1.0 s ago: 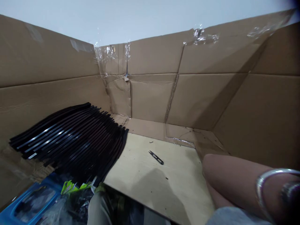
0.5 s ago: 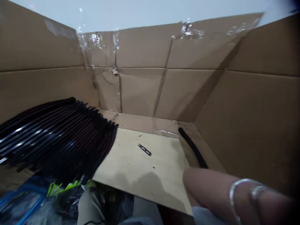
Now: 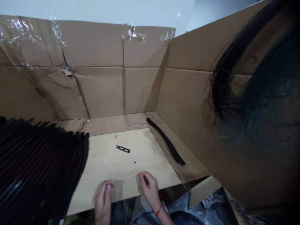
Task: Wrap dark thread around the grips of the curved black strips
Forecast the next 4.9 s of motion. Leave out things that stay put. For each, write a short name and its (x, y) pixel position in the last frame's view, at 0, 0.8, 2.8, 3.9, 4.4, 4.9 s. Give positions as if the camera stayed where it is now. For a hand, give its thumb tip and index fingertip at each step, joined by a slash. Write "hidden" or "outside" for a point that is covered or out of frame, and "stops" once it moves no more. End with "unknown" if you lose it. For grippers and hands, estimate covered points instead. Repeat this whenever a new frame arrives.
dark wrapping thread: hidden hidden outside (168, 200) (173, 182) (177, 170)
left hand: (113, 187)/(116, 185) (117, 188)/(119, 187) (112, 192)/(113, 189) (140, 195)/(139, 210) (155, 207)/(153, 215) (127, 190)/(128, 199)
right hand: (142, 175)/(138, 179) (157, 147)/(158, 147) outside (206, 189)/(202, 184) (143, 200)/(136, 189) (160, 124)/(160, 126)

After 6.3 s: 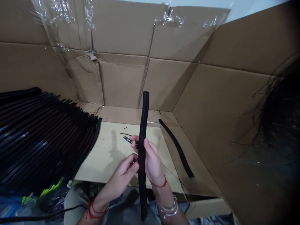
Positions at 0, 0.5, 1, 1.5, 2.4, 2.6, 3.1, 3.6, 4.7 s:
curved black strip: (142, 155) (129, 160) (94, 133) (120, 148) (124, 161) (121, 158) (121, 157) (139, 185) (101, 162)
dark wrapping thread: (127, 134) (148, 163) (175, 177) (146, 163) (142, 171) (144, 172) (144, 169) (137, 166) (125, 172)
left hand: (139, 161)/(144, 164) (133, 155)/(136, 156) (105, 135)/(99, 123) (125, 146)/(130, 140) (126, 145)/(131, 155) (124, 146)/(129, 157) (123, 146)/(128, 160) (134, 182)/(131, 200) (108, 156)/(111, 149)
right hand: (144, 136)/(131, 138) (145, 138)/(140, 136) (178, 154)/(177, 150) (142, 138)/(143, 144) (131, 138)/(130, 145) (132, 143)/(133, 148) (132, 142)/(134, 148) (127, 169)/(130, 165) (145, 170)/(140, 170)

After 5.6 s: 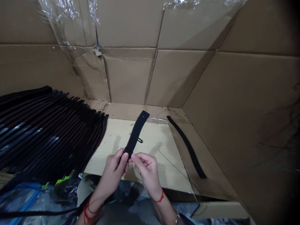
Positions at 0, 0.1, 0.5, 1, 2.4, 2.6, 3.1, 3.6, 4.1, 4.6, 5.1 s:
curved black strip: (124, 160) (123, 159) (125, 160) (128, 163) (132, 162) (131, 161) (130, 158) (125, 162) (127, 164) stops
dark wrapping thread: (130, 156) (129, 156) (131, 156) (143, 179) (141, 148) (148, 179) (145, 176) (147, 182) (149, 185) (147, 183) (145, 180)
left hand: (129, 153)/(127, 164) (129, 152)/(128, 163) (129, 153)/(130, 165) (132, 154)/(137, 159) (134, 148)/(134, 144) (131, 147)/(130, 148) (130, 140)/(133, 137) (124, 139)/(134, 158) (127, 141)/(136, 163) (129, 144)/(139, 164) (131, 148)/(135, 165)
right hand: (132, 154)/(129, 164) (132, 155)/(129, 162) (131, 156)/(132, 157) (135, 152)/(132, 148) (143, 145)/(139, 148) (140, 146)/(134, 144) (131, 141)/(128, 138) (129, 146)/(129, 147) (133, 146)/(134, 153) (136, 145)/(137, 152) (136, 147)/(135, 149)

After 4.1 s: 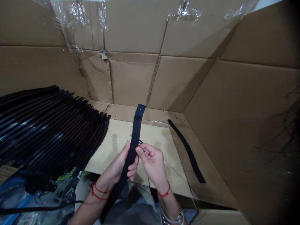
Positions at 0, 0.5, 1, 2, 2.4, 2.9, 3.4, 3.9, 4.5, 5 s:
curved black strip: (128, 162) (130, 163) (129, 162) (126, 152) (124, 163) (125, 161) (124, 162) (126, 162) stops
dark wrapping thread: (149, 182) (147, 181) (145, 178) (140, 177) (139, 177) (142, 178) (144, 179) (144, 183) (132, 149) (132, 147)
left hand: (129, 141)/(137, 162) (131, 144)/(140, 164) (133, 148)/(135, 164) (128, 153)/(129, 155) (127, 149)/(129, 156) (132, 147)/(134, 152) (127, 145)/(130, 160) (130, 143)/(136, 157) (127, 142)/(130, 162) (131, 148)/(133, 158)
right hand: (135, 145)/(135, 153) (138, 145)/(138, 152) (138, 146)/(136, 149) (131, 147)/(129, 147) (132, 148)/(129, 151) (130, 145)/(127, 143) (132, 146)/(130, 145) (134, 143)/(133, 149) stops

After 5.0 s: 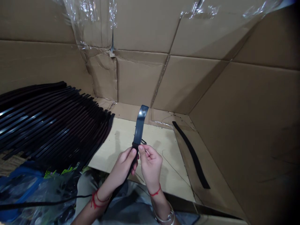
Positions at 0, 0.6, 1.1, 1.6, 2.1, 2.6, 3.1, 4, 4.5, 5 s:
curved black strip: (132, 160) (131, 158) (131, 149) (126, 159) (128, 151) (128, 159) (127, 158) (125, 146) (123, 158) (122, 159)
dark wrapping thread: (137, 147) (146, 178) (135, 144) (142, 174) (144, 176) (147, 178) (147, 183) (129, 141) (143, 183) (140, 176)
left hand: (136, 148)/(137, 158) (139, 154)/(136, 148) (131, 151)/(132, 153) (130, 146)/(132, 158) (133, 146)/(134, 148) (130, 142)/(134, 154) (129, 141)/(134, 157) (126, 147)/(128, 151) (126, 144)/(127, 151) (124, 147)/(131, 151)
right hand: (140, 145)/(137, 150) (138, 146)/(135, 150) (135, 146)/(133, 143) (136, 145)/(130, 145) (132, 143)/(129, 145) (135, 144)/(133, 149) (132, 143)/(132, 148) (127, 143)/(126, 143) (130, 144)/(127, 143) (129, 148)/(122, 144)

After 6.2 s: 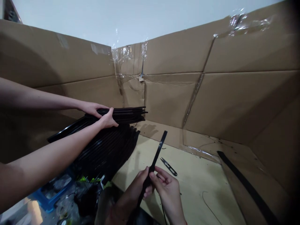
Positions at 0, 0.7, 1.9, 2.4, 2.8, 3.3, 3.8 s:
curved black strip: (147, 181) (156, 184) (152, 193) (152, 179) (152, 169) (148, 182) (151, 185)
dark wrapping thread: (164, 211) (175, 214) (167, 209) (162, 194) (158, 183) (153, 172) (174, 218)
left hand: (149, 166)/(153, 182) (153, 169)/(157, 190) (152, 176)/(160, 197) unknown
right hand: (149, 171)/(148, 166) (159, 178)/(155, 179) (156, 184)/(151, 183) unknown

